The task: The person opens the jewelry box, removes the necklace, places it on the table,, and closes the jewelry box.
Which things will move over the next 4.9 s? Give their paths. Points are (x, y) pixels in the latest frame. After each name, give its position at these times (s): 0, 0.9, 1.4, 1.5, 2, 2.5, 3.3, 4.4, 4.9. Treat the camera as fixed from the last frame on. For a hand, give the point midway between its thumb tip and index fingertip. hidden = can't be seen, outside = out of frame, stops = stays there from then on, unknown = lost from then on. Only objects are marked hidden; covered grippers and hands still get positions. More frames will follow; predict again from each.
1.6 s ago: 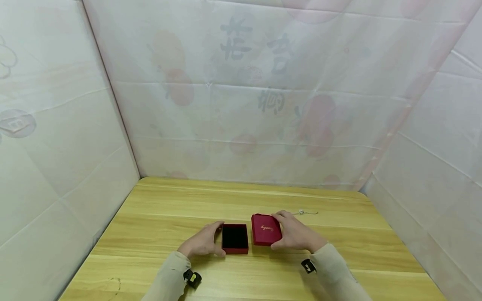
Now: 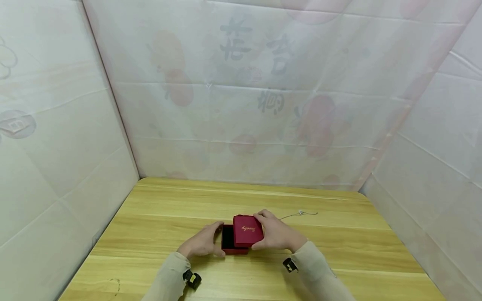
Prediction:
red jewelry box lid with gold lettering: (248, 231) (243, 232) (242, 233) (241, 232) (239, 235) (236, 236) stops
right hand: (259, 232) (254, 233) (252, 233) (252, 234) (250, 236) (247, 236) stops

